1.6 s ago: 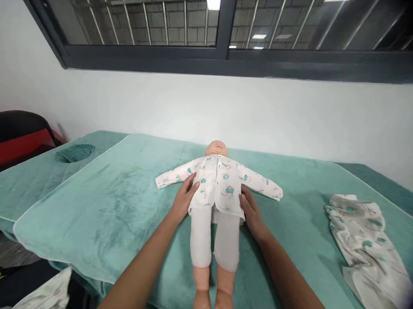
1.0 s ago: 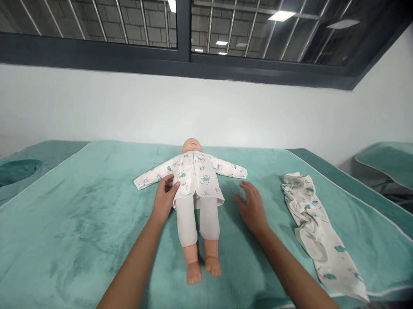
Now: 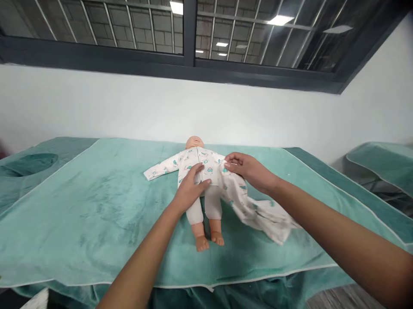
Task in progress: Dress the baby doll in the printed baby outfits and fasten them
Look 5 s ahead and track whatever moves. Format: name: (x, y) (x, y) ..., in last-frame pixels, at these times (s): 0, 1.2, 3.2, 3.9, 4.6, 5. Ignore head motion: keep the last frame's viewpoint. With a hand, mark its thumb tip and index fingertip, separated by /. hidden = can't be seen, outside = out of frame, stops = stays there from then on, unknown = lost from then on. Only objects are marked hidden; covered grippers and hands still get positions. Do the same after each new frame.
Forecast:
white printed baby pants: (248, 202) hidden (221, 218) (216, 216) (216, 248) (224, 249)
left hand: (210, 180)/(206, 164) (182, 132)/(180, 142) unknown
right hand: (224, 164)/(224, 165) (197, 166)/(195, 171) (220, 193)/(208, 195) (216, 201)/(207, 203) (222, 239)/(220, 235) (225, 233)/(230, 234)

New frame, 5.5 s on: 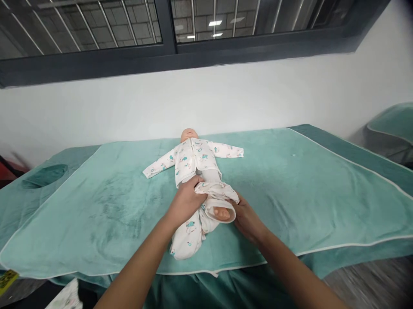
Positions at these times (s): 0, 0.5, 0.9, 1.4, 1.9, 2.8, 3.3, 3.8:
white printed baby pants: (203, 213) (198, 200) (196, 197) (197, 199) (195, 200) (202, 200) stops
left hand: (206, 193)/(209, 189) (204, 176)/(197, 176) (186, 171)/(185, 172) (203, 162)/(201, 165) (197, 167)/(198, 163) (203, 187)/(205, 179) (196, 177)/(201, 180) (201, 192)/(205, 183)
right hand: (224, 198)/(219, 192) (223, 185)/(222, 185) (223, 181)/(218, 178) (203, 183)/(199, 180) (196, 182)/(190, 180) (203, 170)/(193, 172) (201, 184)/(195, 190) (205, 186)/(193, 184)

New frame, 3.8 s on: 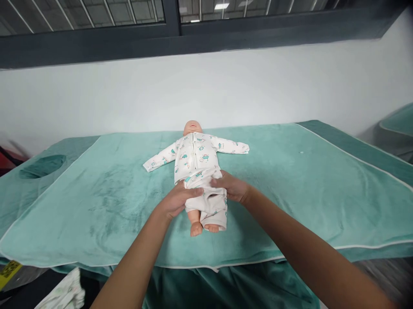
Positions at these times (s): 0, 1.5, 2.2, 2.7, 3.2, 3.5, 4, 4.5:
white printed baby pants: (208, 197) (205, 204) (199, 234) (200, 239) (200, 237) (198, 229) (195, 218) (196, 222)
left hand: (205, 189)/(209, 180) (192, 197)/(196, 187) (199, 231)/(191, 231) (195, 233)/(188, 235) (202, 235)/(196, 229) (198, 240)/(195, 222) (178, 217)/(181, 222) (183, 212)/(190, 211)
right hand: (210, 184)/(196, 181) (200, 203)/(194, 195) (202, 215)/(203, 208) (204, 217)/(201, 214) (205, 218)/(201, 216) (205, 224)/(203, 220) (199, 226)/(198, 218) (196, 220)/(197, 219)

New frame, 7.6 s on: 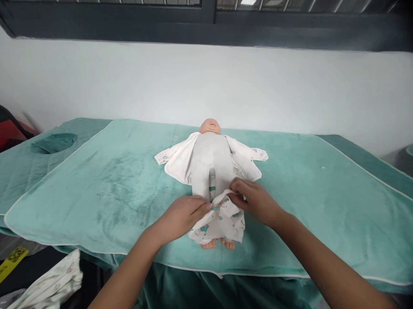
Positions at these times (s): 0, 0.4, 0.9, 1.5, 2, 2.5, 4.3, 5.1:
white printed baby pants: (218, 221) (215, 212) (213, 214) (214, 197) (215, 196) (215, 194) (212, 194) (212, 196)
left hand: (212, 204)/(203, 222) (199, 187)/(191, 200) (193, 191)/(186, 196) (192, 153)/(189, 159) (199, 149)/(194, 154) (203, 145)/(192, 151) unknown
right hand: (228, 194)/(233, 199) (225, 188)/(234, 193) (233, 193)/(237, 199) (232, 155)/(231, 158) (228, 149)/(230, 152) (216, 141)/(217, 146) (233, 158)/(233, 160) (228, 156)/(229, 159)

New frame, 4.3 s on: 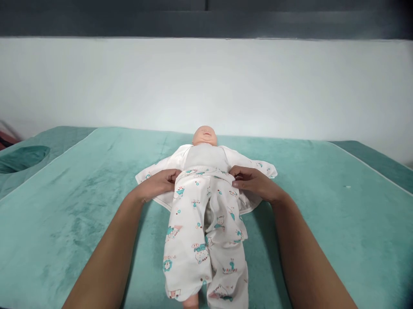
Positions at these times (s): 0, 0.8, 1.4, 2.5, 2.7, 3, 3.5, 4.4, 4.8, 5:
white printed baby pants: (205, 232) (205, 236) (203, 238) (204, 244) (205, 243) (206, 236) (207, 232) (213, 220) (215, 216) (217, 217)
right hand: (233, 183)/(233, 183) (226, 182)/(227, 183) (212, 190)/(214, 188) (236, 209)/(242, 213) (234, 195)/(241, 198) (230, 179)/(238, 183) (227, 170)/(222, 164) (222, 157)/(224, 162) (217, 152)/(227, 157) (219, 153)/(226, 158)

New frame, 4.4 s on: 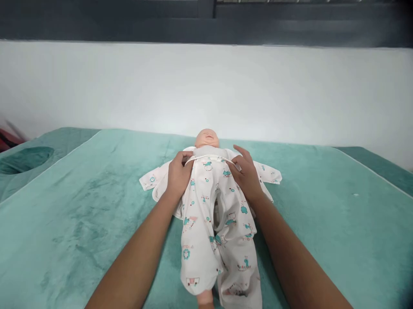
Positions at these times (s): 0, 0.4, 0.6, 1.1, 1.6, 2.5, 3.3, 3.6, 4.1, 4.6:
baby doll: (212, 189) (212, 189) (212, 189) (212, 189) (212, 189) (212, 189) (212, 189) (210, 185) (213, 178) (209, 177)
left hand: (192, 161)/(193, 157) (196, 154)/(197, 156) (198, 158)/(198, 160) (190, 184)/(187, 187) (190, 188)/(190, 189) (191, 190)/(191, 190) (192, 197)/(190, 199) (190, 190)/(185, 192) (189, 181)/(180, 180) (191, 176)/(181, 178)
right hand: (227, 163)/(229, 168) (221, 157)/(231, 163) (223, 158)/(230, 163) (224, 159)/(233, 170) (225, 159)/(232, 169) (236, 185)/(235, 182) (234, 182)/(234, 184) (235, 177)/(236, 179) (235, 169)/(243, 177) unknown

